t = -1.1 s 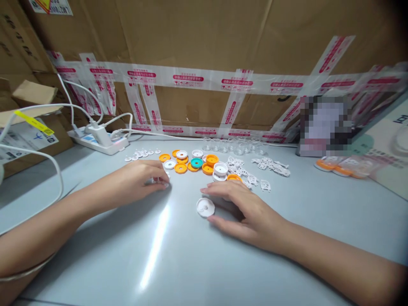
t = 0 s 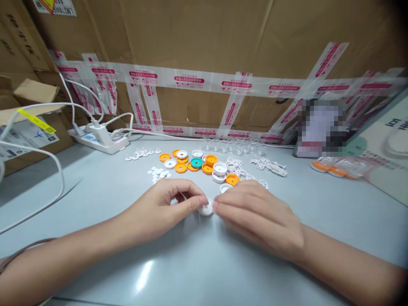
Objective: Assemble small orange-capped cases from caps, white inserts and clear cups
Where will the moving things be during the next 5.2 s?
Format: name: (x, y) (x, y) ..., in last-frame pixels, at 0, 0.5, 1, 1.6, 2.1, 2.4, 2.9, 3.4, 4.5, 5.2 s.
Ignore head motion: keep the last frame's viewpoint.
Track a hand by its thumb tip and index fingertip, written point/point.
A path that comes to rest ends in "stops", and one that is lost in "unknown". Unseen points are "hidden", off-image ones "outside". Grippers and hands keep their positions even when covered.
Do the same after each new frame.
white round cap: (220, 169) (220, 169) (220, 169) (220, 169) (220, 169) (220, 169) (220, 169) (218, 168) (228, 166) (218, 174)
left hand: (206, 201)/(204, 209) (207, 216)/(204, 204) (206, 217)/(204, 204) (205, 217)/(205, 204) (205, 217)/(206, 204) (204, 217)/(206, 204) (201, 219)/(205, 205) (201, 217)/(205, 204) (195, 190)/(200, 183) (195, 194)/(201, 189)
right hand: (226, 215)/(213, 212) (216, 207)/(208, 208) (216, 211)/(206, 211) (216, 212)/(207, 212) (216, 211)/(207, 212) (221, 205)/(209, 203) (235, 170)/(227, 166) (228, 175)/(221, 172) (235, 169)/(232, 170) (225, 173)/(221, 169)

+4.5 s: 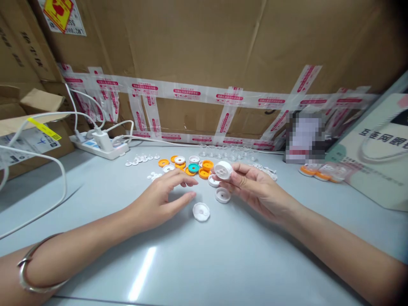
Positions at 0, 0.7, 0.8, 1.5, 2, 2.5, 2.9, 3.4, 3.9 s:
white round cap: (222, 170) (214, 177) stops
orange round cap: (208, 165) (208, 165) (208, 165) (210, 155) (205, 187) (206, 201) (203, 202) (201, 203) (199, 209)
left hand: (193, 192)/(198, 186) (193, 196)/(199, 191) (193, 196)/(199, 191) (187, 191)/(193, 186) (197, 188)/(207, 181) (205, 233)/(197, 204) (203, 221)/(197, 204) stops
right hand: (228, 172)/(226, 174) (220, 178)/(217, 173) (225, 172)/(221, 171) (214, 159)/(215, 160) (211, 189)/(214, 190) (212, 198)/(212, 201) (209, 198)/(209, 202) (210, 198)/(208, 206) (211, 202)/(207, 212)

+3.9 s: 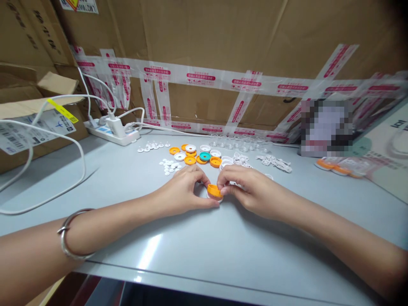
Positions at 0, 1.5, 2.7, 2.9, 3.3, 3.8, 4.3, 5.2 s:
white insert stem: hidden hidden hidden (268, 151) (230, 183) (209, 155) (210, 159) (225, 153)
left hand: (220, 204)/(212, 190) (218, 203)/(210, 190) (219, 190)/(215, 172) (219, 184)/(219, 167) (221, 186)/(235, 178) (206, 164)/(208, 152) (206, 164)/(208, 154) (225, 156)/(228, 144)
right hand: (226, 188)/(223, 196) (220, 198)/(212, 193) (268, 150)/(267, 155) (263, 141)/(263, 148) (229, 174)/(232, 169) (263, 144)/(264, 148) (259, 169)/(262, 170) (262, 171)/(263, 172)

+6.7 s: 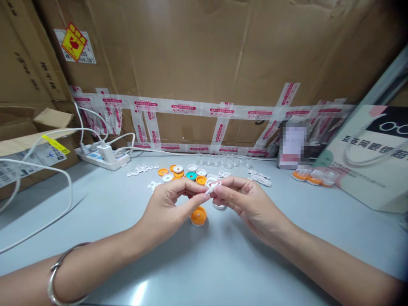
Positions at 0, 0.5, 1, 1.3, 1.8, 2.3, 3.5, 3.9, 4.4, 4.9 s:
white insert stem: (210, 191) (209, 190) (208, 190) (210, 193) (211, 198) (212, 200) (205, 186) (208, 187) (209, 193) (212, 197)
white lattice insert: (215, 186) (211, 187) (210, 188) (211, 190) (213, 195) (214, 198) (207, 183) (210, 185) hidden hidden
white lattice insert: hidden hidden hidden hidden hidden hidden (241, 207) (227, 183) (213, 188) (215, 195)
left hand: (207, 195)/(209, 196) (206, 198)/(208, 195) (199, 196)/(204, 199) (199, 204)/(207, 202) (203, 209)/(205, 212) (204, 212)/(203, 218) (206, 191)/(207, 197) (208, 193)/(208, 202) (211, 199)/(210, 213) (212, 203)/(210, 216)
right hand: (215, 189)/(214, 190) (215, 186)/(210, 192) (214, 191)/(205, 186) (212, 196)/(201, 185) (214, 192)/(206, 186) (211, 193)/(209, 190) (241, 213)/(242, 213) (226, 186)/(220, 180) (217, 191)/(209, 184) (218, 197)/(212, 193)

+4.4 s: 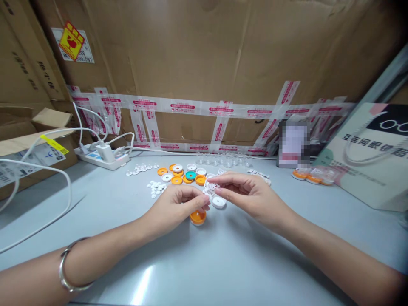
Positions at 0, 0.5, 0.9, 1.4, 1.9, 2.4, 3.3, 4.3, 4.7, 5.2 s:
orange round cap: (198, 217) (198, 217) (198, 217) (198, 217) (198, 217) (198, 216) (195, 206) stops
white insert stem: (208, 192) (211, 196) (211, 196) (210, 195) (207, 189) (214, 181) (197, 198) stops
left hand: (210, 198)/(209, 212) (211, 202)/(209, 215) (210, 199)/(209, 212) (208, 196)/(209, 206) (205, 192)/(205, 201) (203, 230)/(201, 204) (202, 214)/(199, 203) stops
right hand: (216, 190)/(207, 183) (217, 196)/(211, 192) (219, 198)/(211, 193) (218, 200)/(213, 196) (208, 195)/(206, 190) (214, 184)/(215, 178) (198, 198)/(193, 195) (198, 202)/(194, 203) (237, 150)/(233, 146) (244, 162)/(249, 156)

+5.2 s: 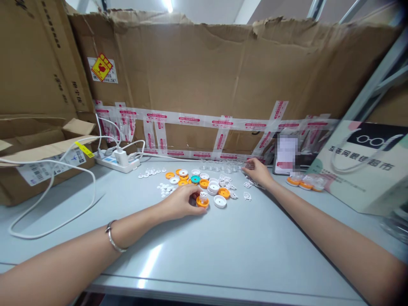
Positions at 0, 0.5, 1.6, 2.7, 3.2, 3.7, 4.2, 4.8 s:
orange round cap: (202, 202) (204, 193) (207, 187) (207, 185) (209, 191) (214, 202) (208, 192) (202, 191)
white insert stem: (203, 196) (206, 186) (209, 177) (209, 176) (213, 184) (217, 191) (211, 183) (208, 184)
clear plastic cup: (249, 166) (223, 162) (210, 174) (210, 174) (213, 182) (217, 190) (212, 182) (209, 184)
left hand: (206, 210)/(203, 202) (211, 201)/(209, 193) (213, 193)/(204, 182) (211, 189)/(204, 180) (214, 196)/(210, 189) (217, 206)/(217, 197) (216, 198)/(207, 189) (214, 202)/(200, 185)
right hand: (243, 168)/(248, 163) (225, 159)/(229, 156) (210, 179)/(211, 173) (219, 170)/(212, 171) (214, 183)/(220, 181) (224, 191)/(219, 184) (211, 187)/(215, 182) (205, 194)/(209, 181)

